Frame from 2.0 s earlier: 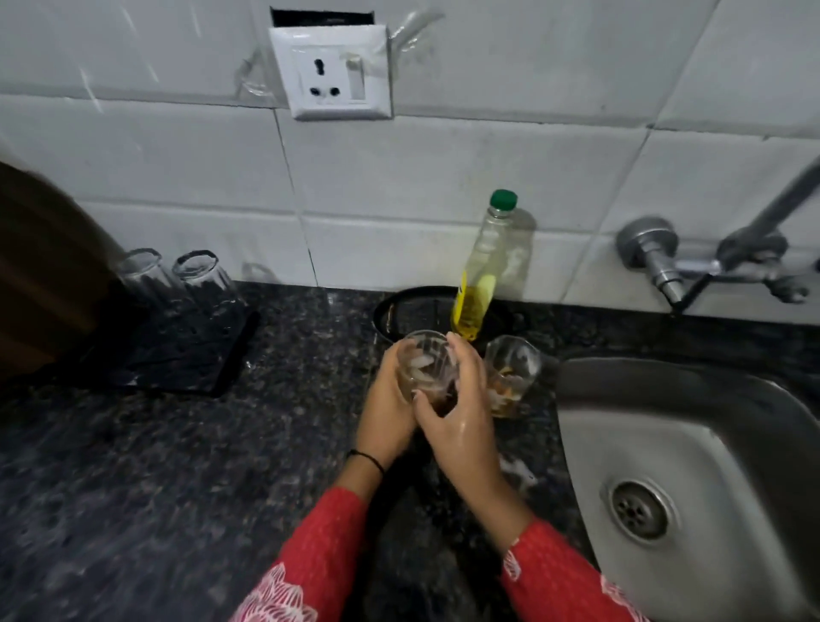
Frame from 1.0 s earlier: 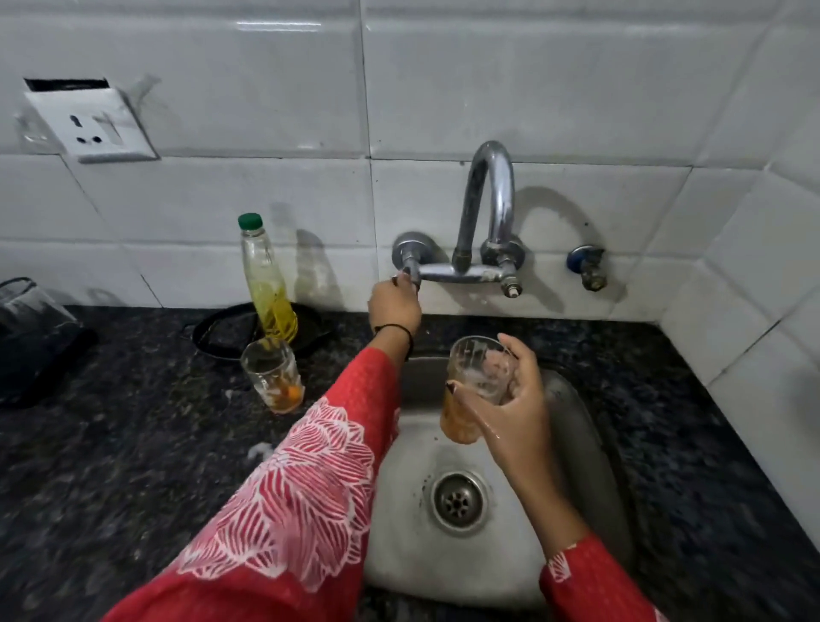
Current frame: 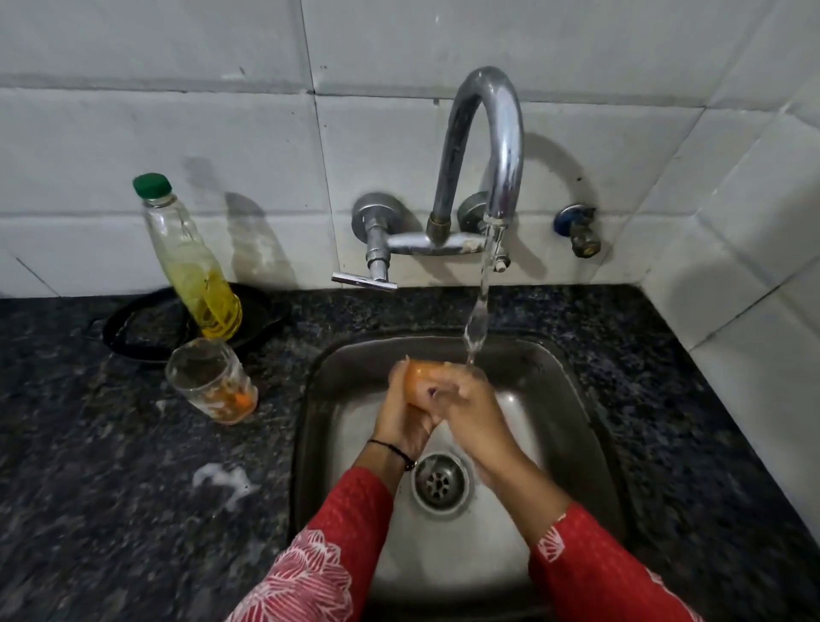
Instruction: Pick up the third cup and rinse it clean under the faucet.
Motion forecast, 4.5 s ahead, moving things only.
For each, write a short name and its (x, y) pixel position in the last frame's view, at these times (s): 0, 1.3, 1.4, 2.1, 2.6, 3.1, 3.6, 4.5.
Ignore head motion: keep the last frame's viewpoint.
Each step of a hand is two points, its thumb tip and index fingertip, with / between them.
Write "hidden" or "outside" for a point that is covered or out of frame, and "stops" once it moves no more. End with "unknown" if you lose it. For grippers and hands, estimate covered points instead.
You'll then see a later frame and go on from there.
left hand: (409, 362)/(447, 377) (436, 352)/(442, 371) (437, 352)/(441, 362) (423, 365)/(432, 381) (421, 363)/(438, 380) (430, 366)/(435, 378) (407, 357)/(446, 383) (404, 359)/(435, 378)
right hand: (431, 391)/(424, 374) (424, 391)/(411, 389) (424, 384)/(411, 374) (411, 407)/(397, 392) (421, 411)/(404, 398) (419, 407)/(400, 392) (419, 414)/(402, 393) (408, 396)/(400, 381)

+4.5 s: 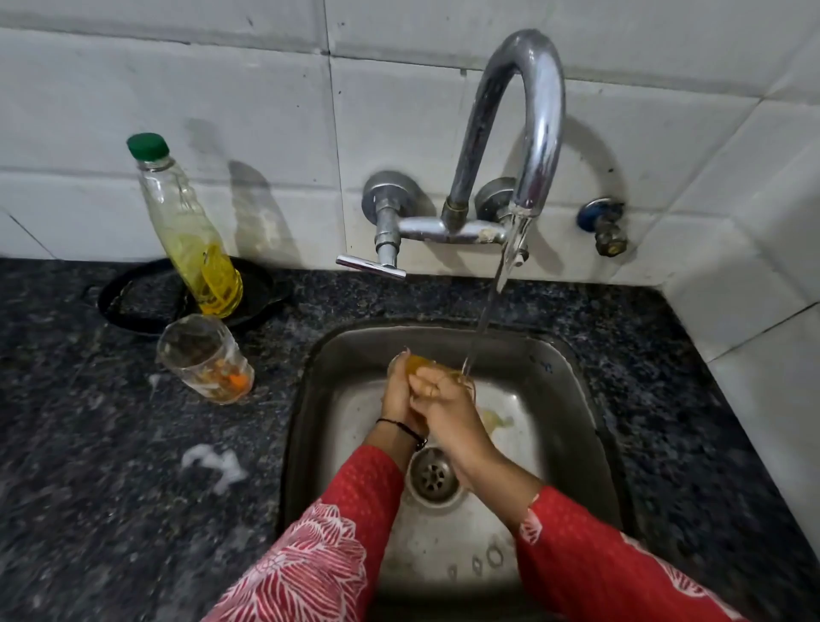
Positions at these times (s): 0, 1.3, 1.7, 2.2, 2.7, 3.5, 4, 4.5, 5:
tall ribbed clear glass: (436, 380) (440, 399) (446, 392) (460, 397) (463, 379) (456, 409) (461, 409) (463, 403) (462, 377)
left hand: (409, 350)/(440, 372) (428, 395)/(447, 386) (463, 428)/(447, 366) (487, 409)/(492, 376) (491, 410)/(482, 370) (494, 414)/(476, 363) (493, 397)/(481, 369) (487, 385)/(494, 368) (488, 410)/(452, 349)
right hand: (410, 391)/(402, 374) (471, 355)/(473, 372) (448, 326)/(451, 355) (455, 326)/(459, 346) (445, 334)/(454, 356) (443, 342)/(460, 373) (451, 331)/(460, 362) (458, 315)/(463, 346) (441, 355)/(453, 318)

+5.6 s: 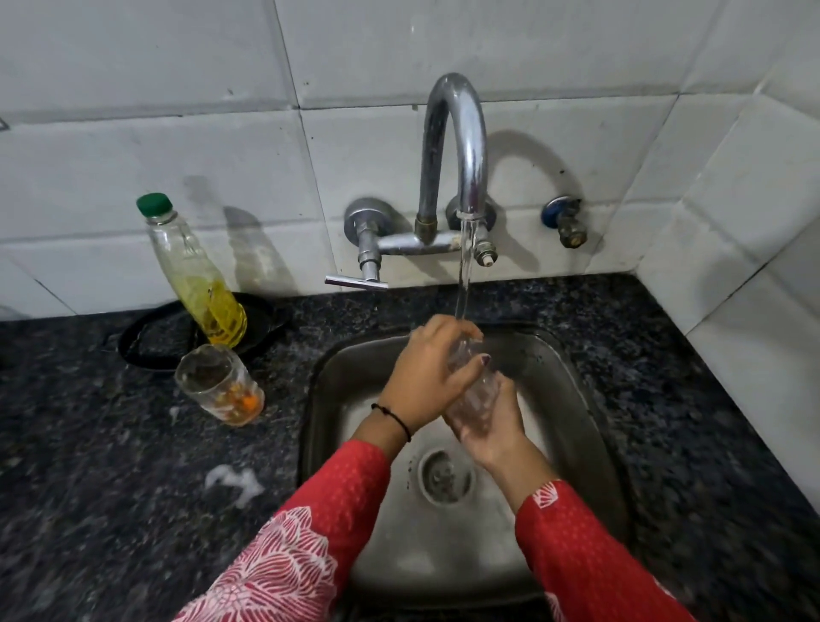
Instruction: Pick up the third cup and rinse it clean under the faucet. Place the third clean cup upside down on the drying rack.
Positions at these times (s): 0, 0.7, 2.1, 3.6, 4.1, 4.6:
tall ribbed clear glass: (470, 389) (438, 366) (418, 489) outside outside outside
left hand: (484, 356)/(480, 334) (395, 321)/(345, 303) (406, 481)/(414, 452) outside outside outside
right hand: (491, 368)/(455, 365) (413, 347)/(434, 315) (398, 434)/(389, 466) outside outside outside

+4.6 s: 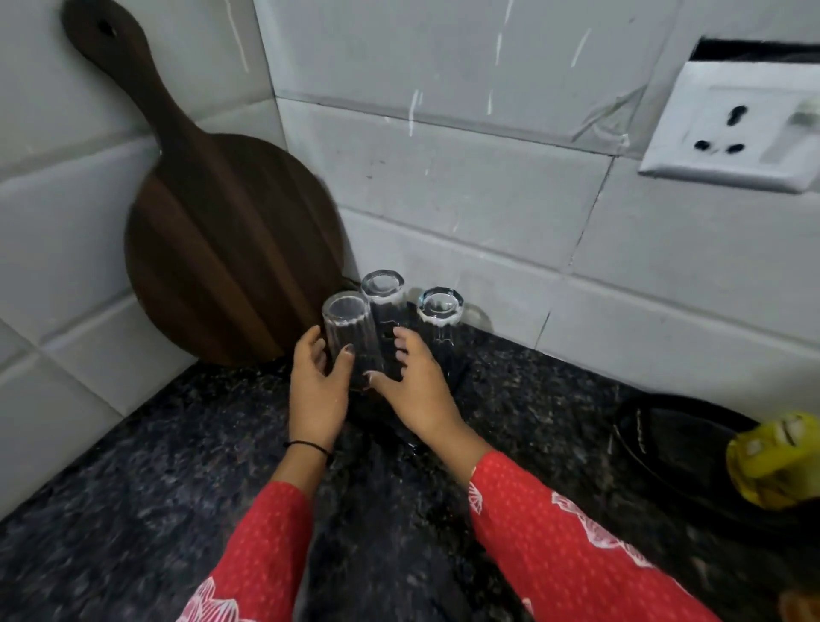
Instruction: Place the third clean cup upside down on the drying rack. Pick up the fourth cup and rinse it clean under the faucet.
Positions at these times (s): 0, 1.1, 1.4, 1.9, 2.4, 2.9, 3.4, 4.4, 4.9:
short faceted clear glass: (801, 605) outside outside outside outside outside outside outside outside
left hand: (352, 347)/(328, 326) outside outside outside outside outside outside outside outside
right hand: (365, 374)/(387, 331) outside outside outside outside outside outside outside outside

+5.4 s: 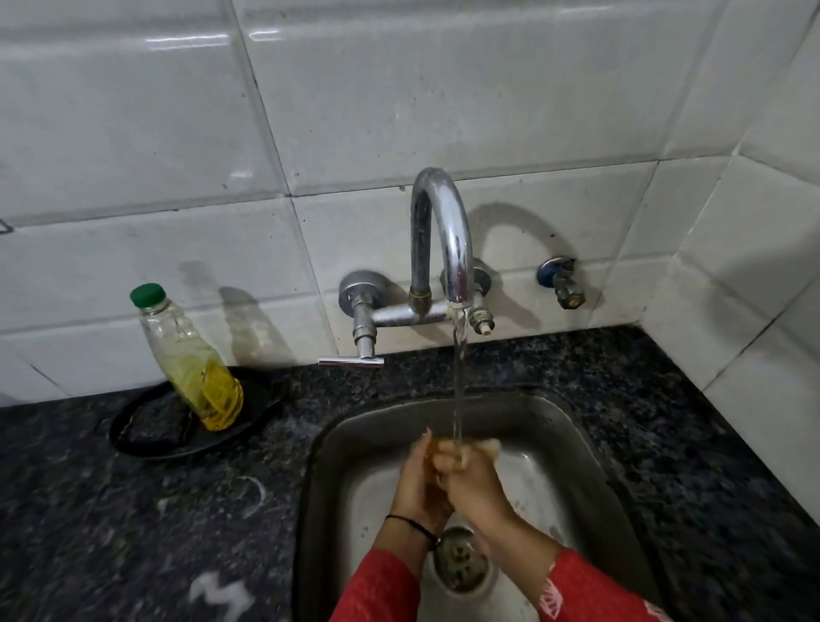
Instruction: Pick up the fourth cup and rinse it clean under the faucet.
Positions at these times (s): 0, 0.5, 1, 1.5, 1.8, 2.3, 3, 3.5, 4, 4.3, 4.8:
left hand: (437, 434)/(465, 449) (429, 438)/(464, 451) (412, 436)/(459, 445) (465, 419)/(450, 399) (446, 492)/(450, 449) (463, 481)/(457, 450) (493, 488)/(458, 434) (466, 449)/(495, 457) (487, 475)/(482, 444) (492, 493)/(475, 427) (451, 450)/(436, 422)
right hand: (439, 457)/(439, 455) (442, 461)/(433, 462) (441, 465)/(436, 474) (505, 453)/(476, 451) (487, 425)/(480, 438) (460, 412)/(459, 432) (430, 421)/(444, 451) (444, 399)/(457, 431) (423, 412)/(438, 427) (426, 459)/(443, 410) (460, 412)/(447, 416)

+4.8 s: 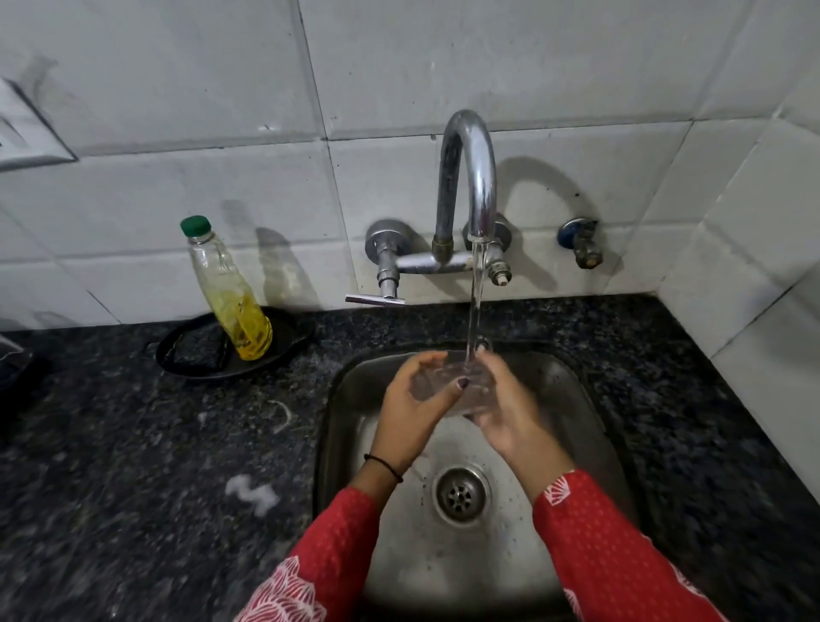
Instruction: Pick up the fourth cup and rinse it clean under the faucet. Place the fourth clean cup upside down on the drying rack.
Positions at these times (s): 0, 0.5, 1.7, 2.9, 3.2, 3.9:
short faceted clear glass: (455, 387) (458, 399) (446, 458) outside outside outside
left hand: (461, 383)/(449, 358) (466, 430)/(443, 362) (433, 444)/(430, 427) outside outside outside
right hand: (472, 353)/(460, 359) (460, 363)/(449, 368) (458, 411)/(438, 432) outside outside outside

